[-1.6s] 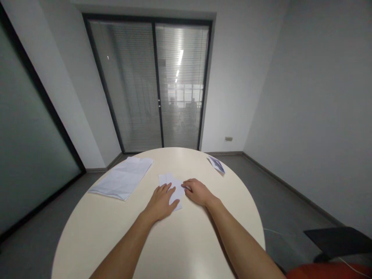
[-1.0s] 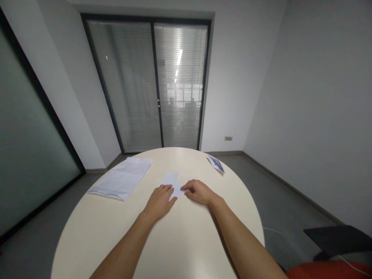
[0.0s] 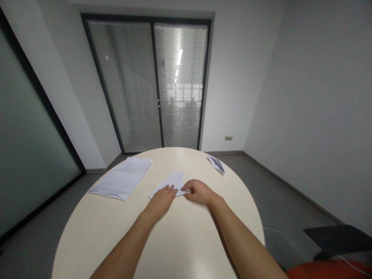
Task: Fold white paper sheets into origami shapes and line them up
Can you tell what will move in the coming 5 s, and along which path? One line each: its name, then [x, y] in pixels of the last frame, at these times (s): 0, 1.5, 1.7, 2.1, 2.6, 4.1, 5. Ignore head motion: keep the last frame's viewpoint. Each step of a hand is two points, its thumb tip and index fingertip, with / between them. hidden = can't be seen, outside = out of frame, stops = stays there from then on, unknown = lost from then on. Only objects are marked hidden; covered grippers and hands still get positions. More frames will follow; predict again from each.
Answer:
left hand: [174, 195]/[178, 191] [166, 185]/[167, 186] [165, 184]/[165, 182] [164, 182]/[161, 180] [162, 189]/[161, 184] [161, 190]/[164, 189] [170, 193]/[167, 195]
right hand: [187, 195]/[182, 191] [189, 182]/[189, 182] [191, 179]/[190, 172] [192, 178]/[194, 168] [194, 183]/[192, 174] [194, 185]/[189, 182] [180, 192]/[186, 185]

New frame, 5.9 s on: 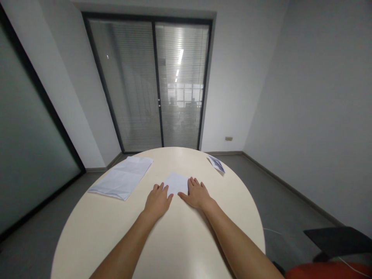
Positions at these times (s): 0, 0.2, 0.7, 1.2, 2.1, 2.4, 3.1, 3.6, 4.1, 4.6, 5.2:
small folded white paper: [176, 185] [176, 185] [175, 185] [176, 185] [176, 183] [176, 184] [175, 183] [177, 180] [177, 182] [175, 184] [172, 193]
left hand: [171, 194]/[168, 188] [171, 193]/[169, 188] [169, 194]/[168, 190] [167, 193]/[168, 190] [164, 189]/[164, 188] [162, 188]/[163, 185] [161, 190]/[164, 182] [170, 193]/[176, 184] [175, 193]/[172, 185] [172, 191]/[168, 185] [167, 192]/[169, 186]
right hand: [179, 192]/[188, 179] [179, 194]/[184, 180] [182, 194]/[182, 183] [185, 192]/[181, 185] [191, 184]/[188, 180] [192, 183]/[190, 177] [181, 190]/[176, 186] [177, 196]/[170, 186] [181, 192]/[183, 180] [182, 192]/[181, 191] [182, 193]/[178, 189]

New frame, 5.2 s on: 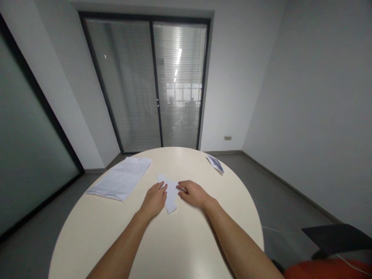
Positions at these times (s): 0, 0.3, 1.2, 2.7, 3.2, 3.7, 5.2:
small folded white paper: [170, 192] [171, 192] [172, 189] [176, 187] [174, 185] [175, 184] [175, 181]
left hand: [165, 192]/[167, 185] [169, 193]/[171, 188] [172, 198]/[172, 193] [169, 192]/[173, 191] [165, 190]/[166, 190] [165, 187]/[166, 187] [158, 187]/[160, 185]
right hand: [180, 193]/[176, 188] [180, 193]/[177, 189] [179, 195]/[175, 190] [182, 193]/[178, 186] [182, 187]/[181, 188] [186, 184]/[183, 184] [192, 182]/[191, 181]

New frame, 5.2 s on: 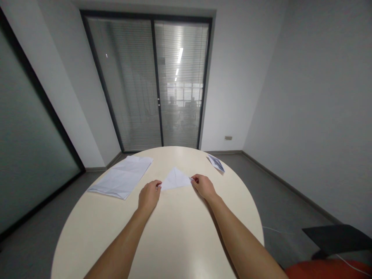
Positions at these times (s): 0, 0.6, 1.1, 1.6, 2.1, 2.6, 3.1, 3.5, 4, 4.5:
left hand: [159, 187]/[161, 184] [159, 187]/[162, 185] [158, 188]/[163, 186] [162, 190]/[163, 189] [161, 188]/[163, 192] [166, 191]/[164, 192] [167, 191]/[166, 191] stops
right hand: [193, 181]/[191, 181] [192, 181]/[190, 181] [191, 184]/[190, 185] [189, 185]/[189, 186] [192, 185]/[191, 187] [185, 186]/[186, 186] [185, 186]/[185, 186] [183, 188]/[184, 178] [183, 187]/[184, 179] [184, 186]/[186, 187]

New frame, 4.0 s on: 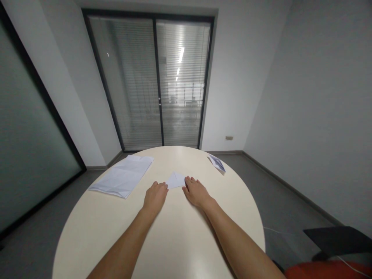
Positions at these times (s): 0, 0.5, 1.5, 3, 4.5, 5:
left hand: [166, 190]/[167, 190] [167, 190]/[168, 189] [166, 186]/[166, 188] [165, 185]/[165, 186] [167, 182]/[170, 181] [171, 188]/[174, 185]
right hand: [184, 187]/[185, 179] [185, 186]/[187, 187] [187, 184]/[188, 185] [195, 178]/[190, 175] [180, 191]/[171, 185] [180, 192]/[176, 179]

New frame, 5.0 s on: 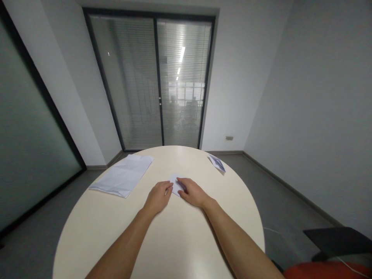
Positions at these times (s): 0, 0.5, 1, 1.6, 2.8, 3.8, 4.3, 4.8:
left hand: [171, 187]/[174, 184] [174, 197]/[177, 187] [172, 196]/[176, 189] [173, 196]/[176, 189] [172, 194]/[176, 191] [173, 197]/[175, 190] [174, 200]/[176, 194] [175, 195]/[176, 195]
right hand: [180, 191]/[176, 179] [177, 204]/[175, 182] [177, 195]/[176, 183] [176, 203]/[175, 183] [178, 195]/[183, 176] [177, 200]/[178, 180] [183, 191]/[181, 189] [182, 195]/[182, 194]

